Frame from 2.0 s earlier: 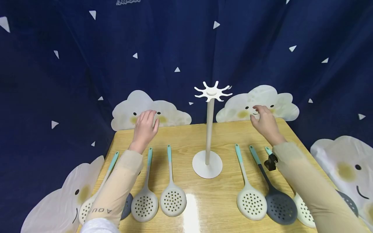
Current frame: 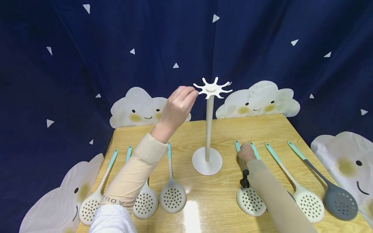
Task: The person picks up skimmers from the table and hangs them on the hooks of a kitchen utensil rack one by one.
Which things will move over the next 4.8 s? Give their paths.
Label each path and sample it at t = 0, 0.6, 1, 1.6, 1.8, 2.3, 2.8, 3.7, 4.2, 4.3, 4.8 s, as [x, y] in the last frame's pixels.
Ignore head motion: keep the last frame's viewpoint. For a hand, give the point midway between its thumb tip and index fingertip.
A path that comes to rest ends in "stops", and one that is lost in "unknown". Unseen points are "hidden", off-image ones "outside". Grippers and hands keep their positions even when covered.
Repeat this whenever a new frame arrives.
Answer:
white skimmer with teal handle: [245, 179] [245, 179] [245, 175] [245, 161] [244, 156] [243, 144] [240, 134] [236, 123] [234, 123] [234, 123] [231, 126]
right hand: [241, 154] [239, 153] [239, 148] [237, 128] [239, 123] [242, 109] [239, 99] [235, 96] [233, 97] [233, 97] [229, 100]

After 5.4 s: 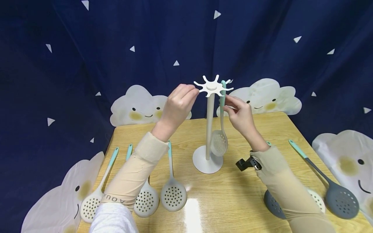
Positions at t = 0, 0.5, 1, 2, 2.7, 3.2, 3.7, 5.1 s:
dark gray skimmer with teal handle: [269, 193] [269, 193] [269, 193] [269, 193] [266, 198] [265, 197] [265, 195] [256, 150]
right hand: [225, 101] [224, 101] [224, 101] [251, 117] [260, 146] [258, 152] [257, 152] [249, 120]

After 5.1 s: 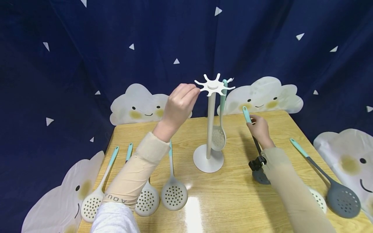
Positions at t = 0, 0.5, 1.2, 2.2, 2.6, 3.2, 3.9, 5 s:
dark gray skimmer with teal handle: [259, 152] [255, 145] [250, 138] [242, 132] [238, 134] [232, 135] [227, 133] [225, 131]
right hand: [250, 119] [247, 108] [246, 102] [239, 101] [234, 103] [230, 103] stops

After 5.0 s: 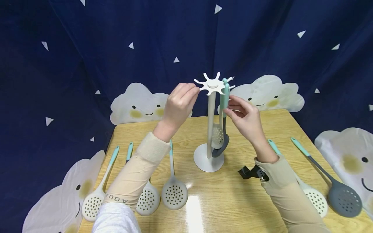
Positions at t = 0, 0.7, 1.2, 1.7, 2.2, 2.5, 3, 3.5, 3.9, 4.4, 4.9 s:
white skimmer with teal handle: [300, 181] [300, 181] [300, 181] [306, 187] [306, 186] [307, 187] [304, 176] [261, 112] [263, 147] [250, 141] [238, 145]
right hand: [229, 102] [260, 111] [276, 137] [278, 151] [278, 152] [277, 150] [273, 132] [264, 113] [260, 106] [249, 107] [236, 114]

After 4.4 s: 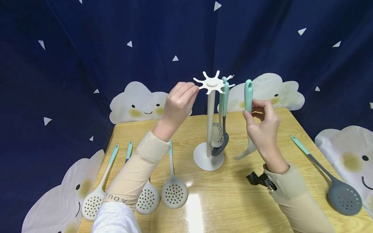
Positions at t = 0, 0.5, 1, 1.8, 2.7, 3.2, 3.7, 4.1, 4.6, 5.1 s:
white skimmer with teal handle: [251, 141] [238, 145] [233, 146] [225, 143] [220, 138] stops
right hand: [249, 106] [235, 113] [230, 114] [224, 113] [221, 112] [221, 112] [235, 114] [244, 126] [222, 149] [214, 156]

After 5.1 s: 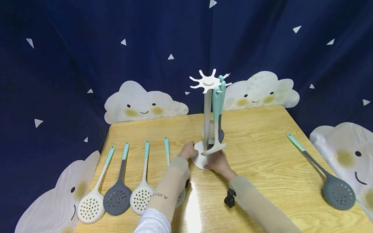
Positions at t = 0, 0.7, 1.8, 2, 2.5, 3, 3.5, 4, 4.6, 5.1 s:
white skimmer with teal handle: [212, 127] [212, 124] [210, 123] [210, 123] [210, 123] [210, 123] [203, 121] [202, 120] stops
dark gray skimmer with teal handle: [220, 128] [221, 128] [217, 127] [217, 128] [217, 128] [217, 128] [216, 126] [217, 120] [215, 118] [214, 118]
white skimmer with teal handle: [216, 136] [218, 133] [221, 127] [221, 128] [221, 128] [221, 128] [221, 126] [222, 124] stops
left hand: [197, 147] [197, 148] [197, 152] [196, 152] [196, 151] [199, 149] [198, 151] [198, 153] stops

